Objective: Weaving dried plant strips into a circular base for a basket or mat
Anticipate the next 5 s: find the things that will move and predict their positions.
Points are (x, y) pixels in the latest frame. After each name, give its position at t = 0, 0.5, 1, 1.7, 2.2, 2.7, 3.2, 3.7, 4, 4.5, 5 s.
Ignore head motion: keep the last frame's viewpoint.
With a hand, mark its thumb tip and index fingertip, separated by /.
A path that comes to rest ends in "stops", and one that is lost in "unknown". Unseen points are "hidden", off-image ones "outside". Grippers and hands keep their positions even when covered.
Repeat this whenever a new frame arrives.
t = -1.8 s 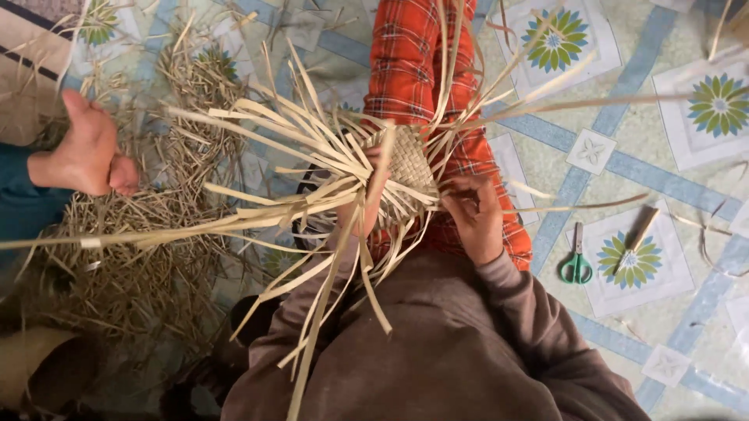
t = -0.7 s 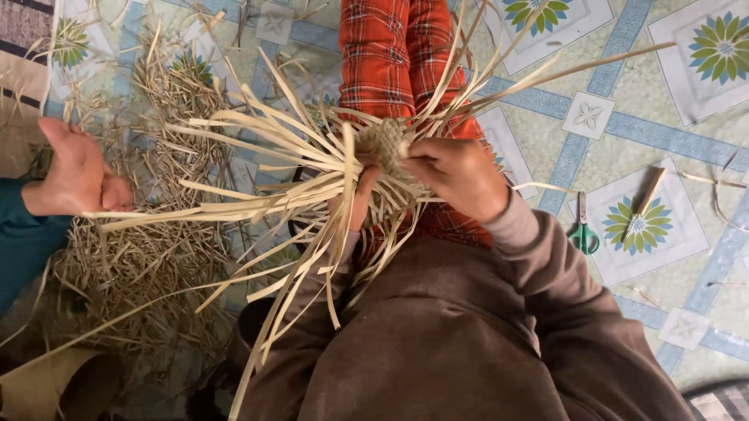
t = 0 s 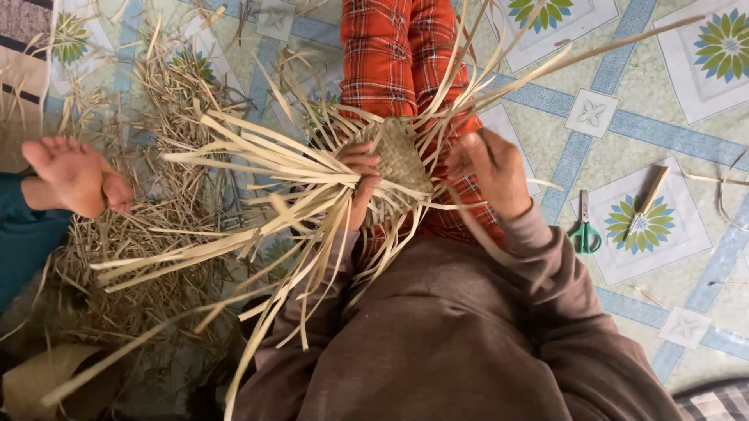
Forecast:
woven basket base with loose strips: (389, 167) (387, 176) (388, 172) (376, 160) (373, 158) (367, 159) (362, 160) (353, 162) (358, 159) (380, 166) (380, 166)
left hand: (372, 173)/(380, 177) (359, 214)/(372, 205) (343, 178)/(344, 181) (319, 177)/(324, 148) (371, 152)/(370, 151) (361, 158)/(350, 158) (353, 152)/(344, 151) (338, 151)/(333, 156) (329, 153)/(341, 155) (373, 155)/(382, 157) (366, 153)/(384, 159)
right hand: (467, 137)/(453, 146) (453, 203)/(437, 197) (436, 189)/(441, 182) (427, 156)/(429, 159) (398, 171)/(411, 165) (382, 164)/(402, 162) (394, 161)/(389, 157) (379, 185)/(359, 177) (382, 184)/(358, 168) (406, 167)/(399, 160) (419, 146)/(424, 149)

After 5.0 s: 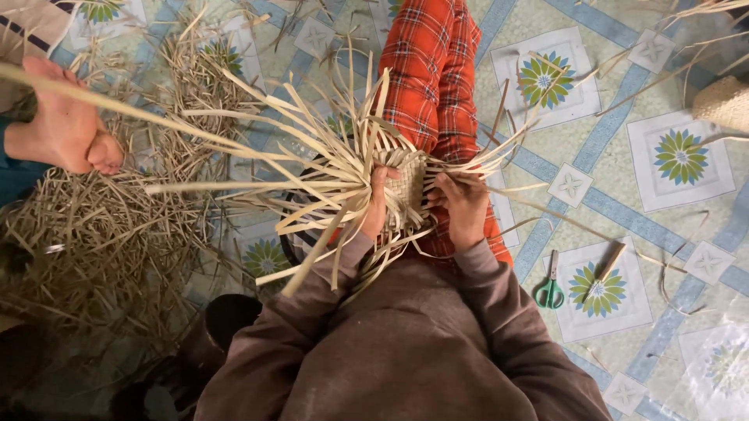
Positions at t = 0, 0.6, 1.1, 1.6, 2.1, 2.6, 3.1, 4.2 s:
left hand: (388, 170)/(402, 180) (383, 164)/(397, 175) (393, 165)/(393, 167) (378, 172)/(375, 156) (390, 187)/(389, 153) (395, 179)/(401, 159) (378, 170)/(393, 150) (399, 181)/(407, 163)
right hand: (440, 175)/(442, 180) (434, 156)/(435, 158) (443, 158)/(445, 160) (434, 159)/(435, 161) (415, 185)/(413, 178) (445, 155)/(441, 150) (451, 151)/(452, 149) (426, 153)/(425, 150)

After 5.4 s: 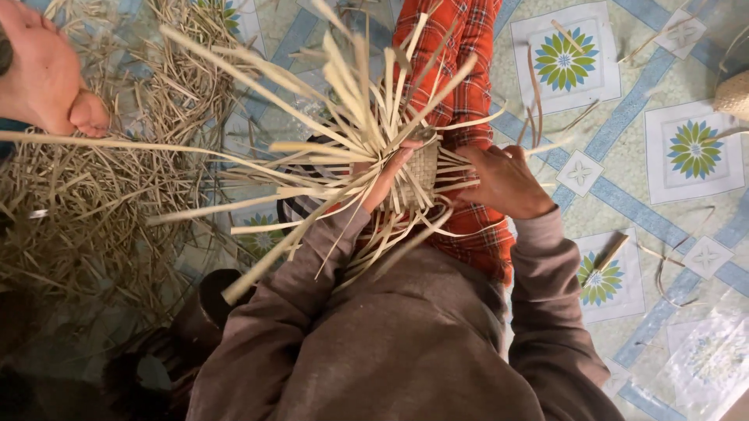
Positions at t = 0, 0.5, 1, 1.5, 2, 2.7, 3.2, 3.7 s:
woven basket base with loose strips: (405, 167) (406, 167) (404, 170) (381, 159) (347, 140) (327, 143) (318, 141) (374, 149)
left hand: (405, 159)/(411, 135) (412, 157)/(414, 148) (415, 157)/(406, 129) (367, 138)/(375, 132) (319, 115)/(329, 113) (288, 108)/(303, 110) (274, 101)/(295, 96) (364, 136)/(380, 126)
right hand: (460, 199)/(461, 150) (483, 134)/(472, 131) (413, 117)/(406, 117) (451, 140)/(449, 136) (390, 159)/(381, 149) (312, 213)/(316, 191) (339, 203)/(346, 205) (569, 222)/(560, 197)

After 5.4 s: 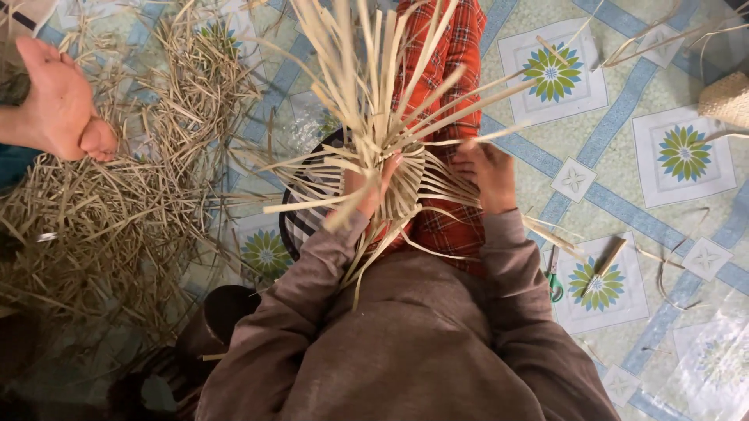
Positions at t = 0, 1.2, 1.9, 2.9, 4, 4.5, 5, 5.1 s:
left hand: (397, 173)/(385, 149) (397, 182)/(391, 149) (415, 166)/(392, 153) (396, 167)/(386, 154) (392, 162)/(389, 155) stops
right hand: (463, 142)/(463, 149) (441, 159)/(450, 160) (481, 163)/(495, 164) (480, 171)/(501, 171) (500, 164)/(499, 165) (450, 181)/(456, 188) (491, 175)/(495, 170) (453, 177)/(456, 173)

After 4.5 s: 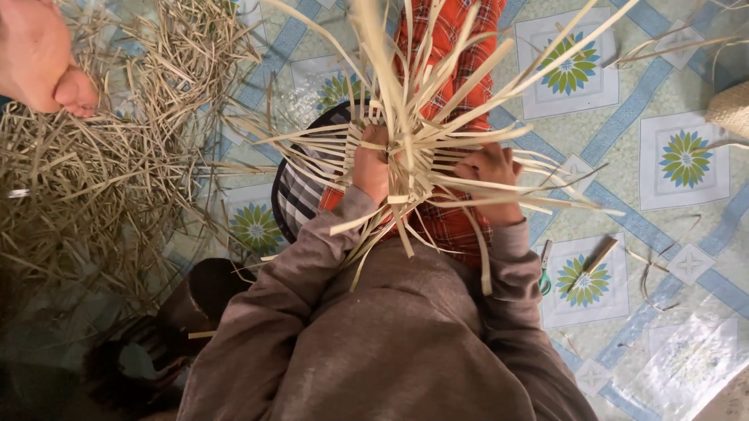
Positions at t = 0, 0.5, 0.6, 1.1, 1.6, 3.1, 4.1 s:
left hand: (402, 142)/(401, 132) (402, 137)/(402, 129) (401, 137)/(402, 132) (403, 145)/(402, 129) (402, 138)/(402, 129) (411, 157)/(400, 128) (411, 149)/(415, 138)
right hand: (458, 164)/(463, 171) (501, 161)/(507, 157) (464, 159)/(468, 156) (437, 173)/(447, 178) (490, 165)/(505, 162) (484, 178)/(496, 170) (431, 196)/(447, 186)

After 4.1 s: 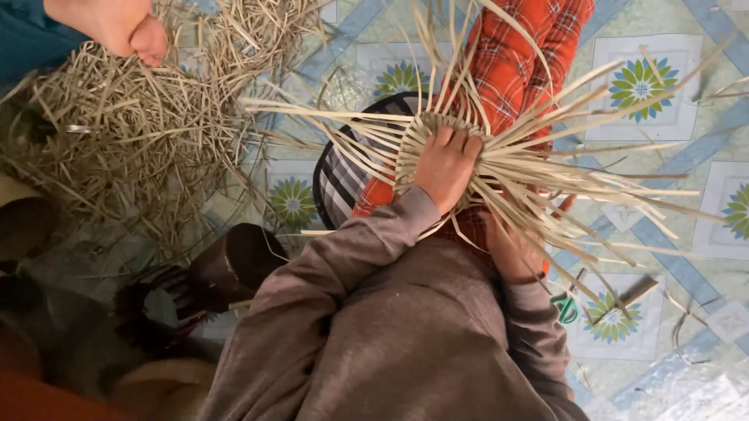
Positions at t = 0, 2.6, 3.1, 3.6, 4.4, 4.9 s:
woven basket base with loose strips: (441, 158) (464, 173) (455, 173) (454, 166) (449, 162) (456, 157)
left hand: (466, 153)/(475, 143) (464, 171)/(463, 114) (447, 135)/(474, 136) (468, 161)/(457, 118) (458, 155)/(442, 114) (472, 151)/(463, 136)
right hand: (477, 204)/(496, 198) (475, 165)/(507, 147) (526, 169)/(540, 158) (644, 243)/(643, 245) (511, 156)/(522, 152) (513, 145)/(520, 145)

